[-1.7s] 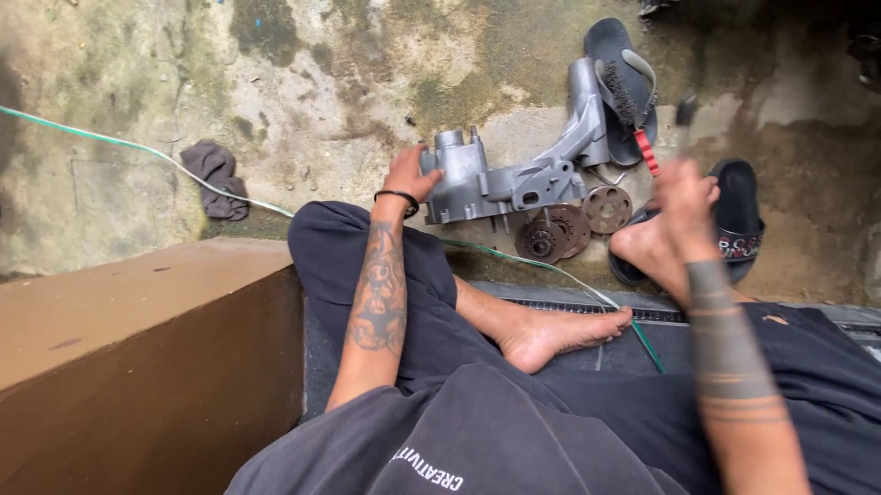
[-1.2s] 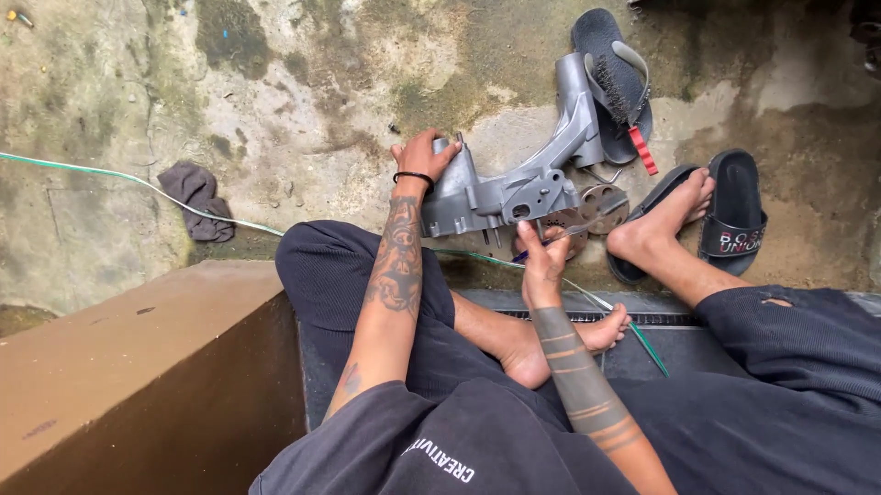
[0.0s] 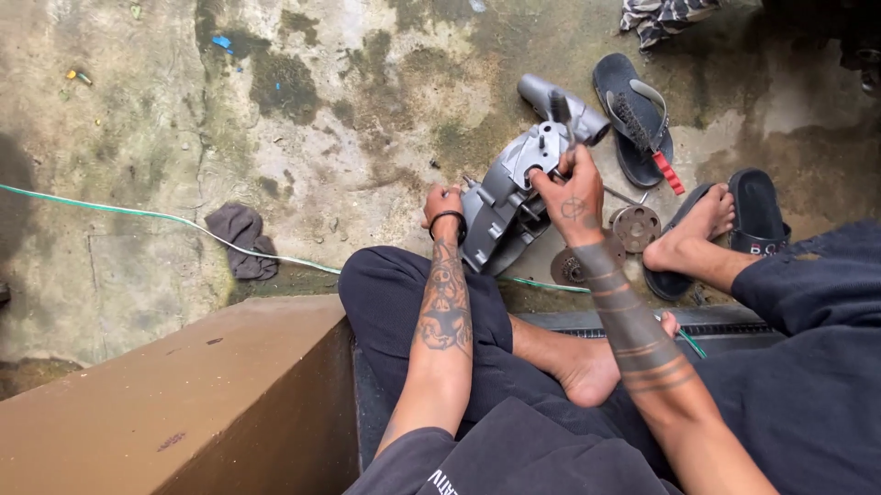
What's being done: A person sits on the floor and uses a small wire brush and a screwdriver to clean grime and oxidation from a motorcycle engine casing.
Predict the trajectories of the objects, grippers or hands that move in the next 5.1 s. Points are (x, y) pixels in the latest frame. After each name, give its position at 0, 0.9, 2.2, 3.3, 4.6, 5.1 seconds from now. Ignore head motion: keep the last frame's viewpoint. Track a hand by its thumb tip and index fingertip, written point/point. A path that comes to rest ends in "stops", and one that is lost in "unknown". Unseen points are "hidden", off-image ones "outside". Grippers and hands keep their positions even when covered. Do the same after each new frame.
silver motorcycle engine casing: (520, 176) (537, 130) (542, 137) (541, 122) stops
small wire brush with blue grip: (567, 135) (608, 47) (557, 234) (533, 162) (544, 174) (544, 171)
left hand: (457, 187)/(455, 195) (485, 189)/(486, 193) (488, 220)/(480, 202) (504, 213)/(487, 195) stops
right hand: (533, 172)/(561, 171) (586, 89)/(619, 71) (564, 250)/(561, 225) (535, 180)/(534, 174) (548, 196)/(549, 181) (548, 184)/(546, 179)

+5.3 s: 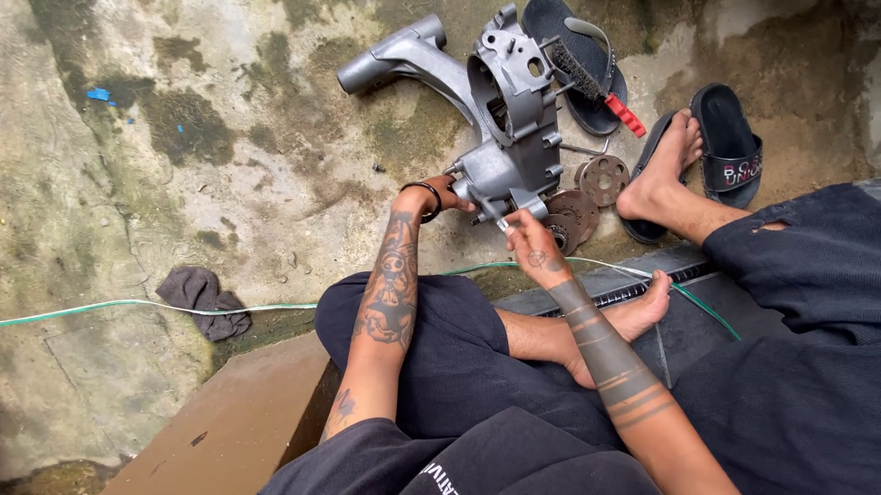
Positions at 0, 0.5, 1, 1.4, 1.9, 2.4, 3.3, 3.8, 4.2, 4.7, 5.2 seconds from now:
small wire brush with blue grip: (501, 223) (503, 193) (521, 209) (526, 237) (516, 242) hidden hidden (482, 137) (487, 174) (494, 222) (546, 213)
left hand: (471, 209)/(454, 192) (446, 181)/(444, 179) (444, 180)/(444, 179) (446, 177)/(445, 177) (450, 175)/(447, 173) (449, 180)/(447, 177) (425, 161)/(422, 159) (420, 160)/(420, 152) (423, 159)/(422, 149) (426, 160)/(423, 150) (425, 190)/(418, 177)
right hand: (512, 229)/(507, 222) (511, 202)/(506, 194) (533, 223)/(525, 213) (543, 260)/(536, 247) (531, 253)/(524, 245) (496, 211)/(494, 218) (509, 181)/(507, 195) (470, 162)/(477, 168) (521, 189)/(521, 191) (515, 244)/(508, 242) (567, 223)/(567, 233)

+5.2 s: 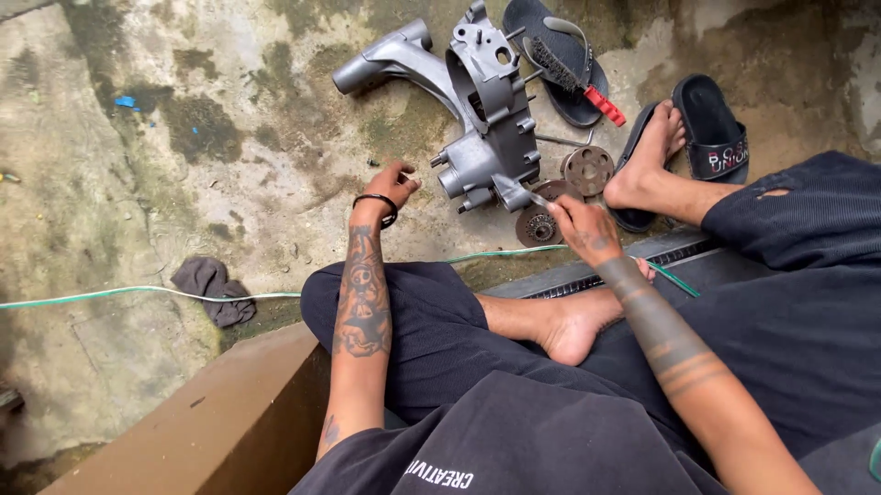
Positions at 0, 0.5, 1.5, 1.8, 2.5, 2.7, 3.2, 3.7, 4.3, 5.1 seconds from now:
silver motorcycle engine casing: (475, 110) (462, 122) (472, 125) (472, 121) (469, 125) (465, 130) (476, 135) (470, 138) (471, 143) (467, 146)
small wire brush with blue grip: (534, 198) (588, 178) (565, 120) (558, 106) (556, 108) (557, 104) (562, 108) (564, 108) (566, 130) (570, 163)
left hand: (418, 185)/(412, 174) (511, 224)/(491, 218) (511, 197)/(514, 204) (513, 195)/(514, 203) (507, 195)/(506, 202) (498, 202)/(495, 208) (500, 219)/(499, 224) stops
right hand: (555, 206)/(557, 217) (599, 184)/(600, 183) (580, 116)/(581, 113) (577, 105)/(579, 102) (572, 105)/(575, 102) (579, 95)/(582, 94) (584, 102)/(585, 101) (583, 108)/(585, 106) (579, 121)/(581, 119) (573, 163)/(575, 160)

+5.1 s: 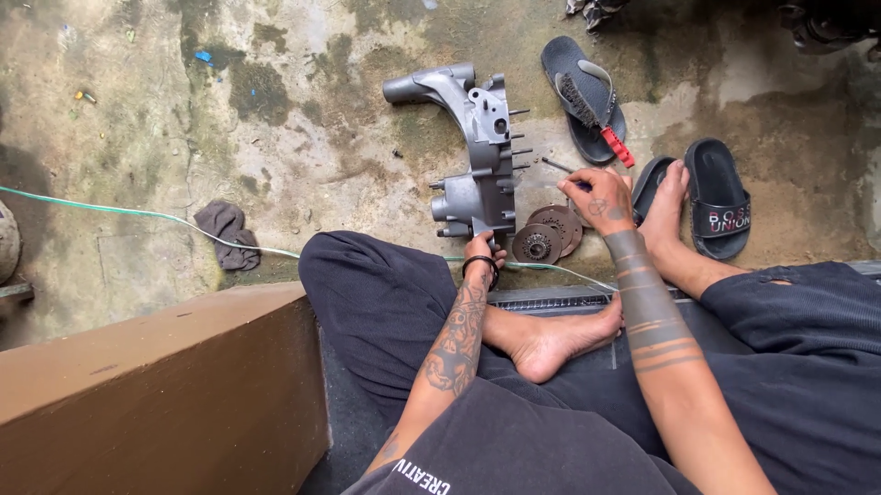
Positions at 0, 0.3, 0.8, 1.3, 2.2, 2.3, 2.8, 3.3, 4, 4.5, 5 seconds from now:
silver motorcycle engine casing: (476, 151) (479, 159) (484, 168) (503, 212) (503, 212) (503, 212) (503, 212) (493, 168) stops
small wire brush with blue grip: (562, 184) (576, 188) (634, 164) (730, 102) (628, 121) (619, 122) (575, 130) (514, 171) (507, 175) (508, 166) (504, 150)
left hand: (491, 234)/(491, 241) (492, 232)/(489, 243) (519, 225)/(489, 225) (545, 270)/(540, 280) (532, 411)/(512, 367) (559, 457)/(550, 399) (506, 281)/(492, 247) (489, 169)/(493, 158) (495, 163)/(501, 161) stops
right hand: (564, 184)/(567, 184) (587, 202)/(587, 207) (652, 186)/(638, 196) (749, 118)/(717, 136) (762, 91)/(750, 107) (732, 106)/(723, 102) (603, 168)/(596, 169) (525, 207)/(522, 178) (512, 214)/(511, 181) (509, 213)/(510, 180) (512, 199)/(509, 165)

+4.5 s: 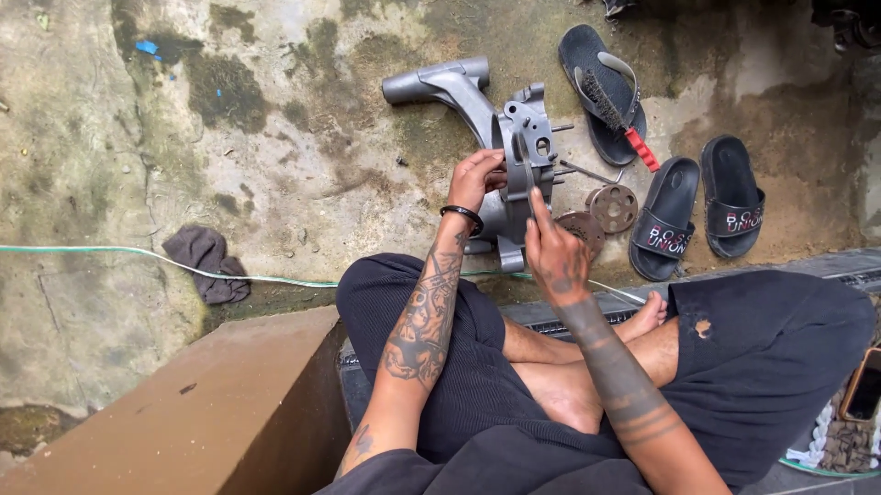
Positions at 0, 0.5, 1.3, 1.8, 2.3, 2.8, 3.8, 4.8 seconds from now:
small wire brush with blue grip: (529, 176) (524, 157) (523, 152) (536, 169) (531, 134) (531, 173) (551, 171) (548, 158)
left hand: (497, 159)/(503, 154) (497, 161)/(502, 155) (499, 162)/(502, 156) (507, 165)/(502, 156) (508, 164)/(503, 156) stops
right hand: (531, 227)/(532, 191) (533, 211)/(530, 174) (529, 204)/(528, 167) (533, 219)/(537, 182) (544, 185)/(537, 151) (538, 221)/(537, 185) (554, 220)/(556, 184) (556, 209)/(556, 170)

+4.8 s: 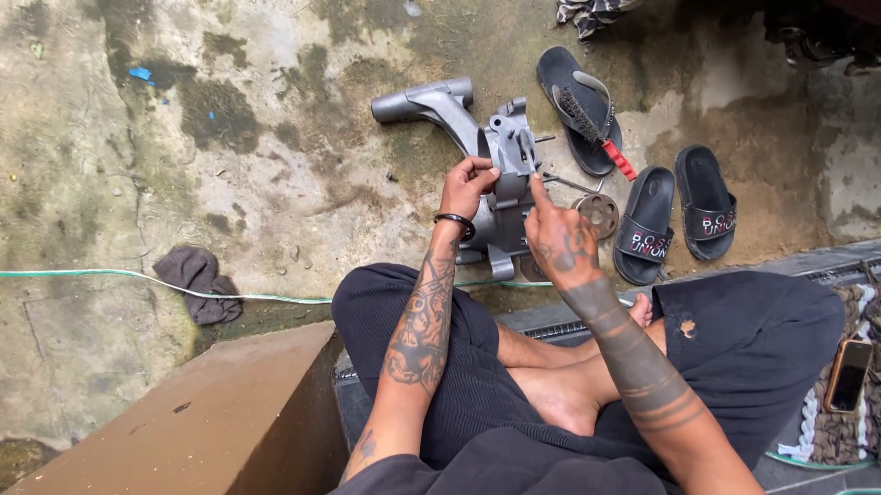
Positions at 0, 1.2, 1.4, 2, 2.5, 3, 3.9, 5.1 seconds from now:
small wire brush with blue grip: (531, 162) (533, 163) (533, 159) (523, 168) (530, 151) (532, 174) (533, 196) (508, 155)
right hand: (540, 211)/(539, 174) (545, 206)/(537, 170) (547, 203)/(540, 169) (531, 217)/(530, 180) (526, 206)/(529, 168) (537, 230)/(536, 191) (542, 246)/(534, 207) (517, 204)/(512, 166)

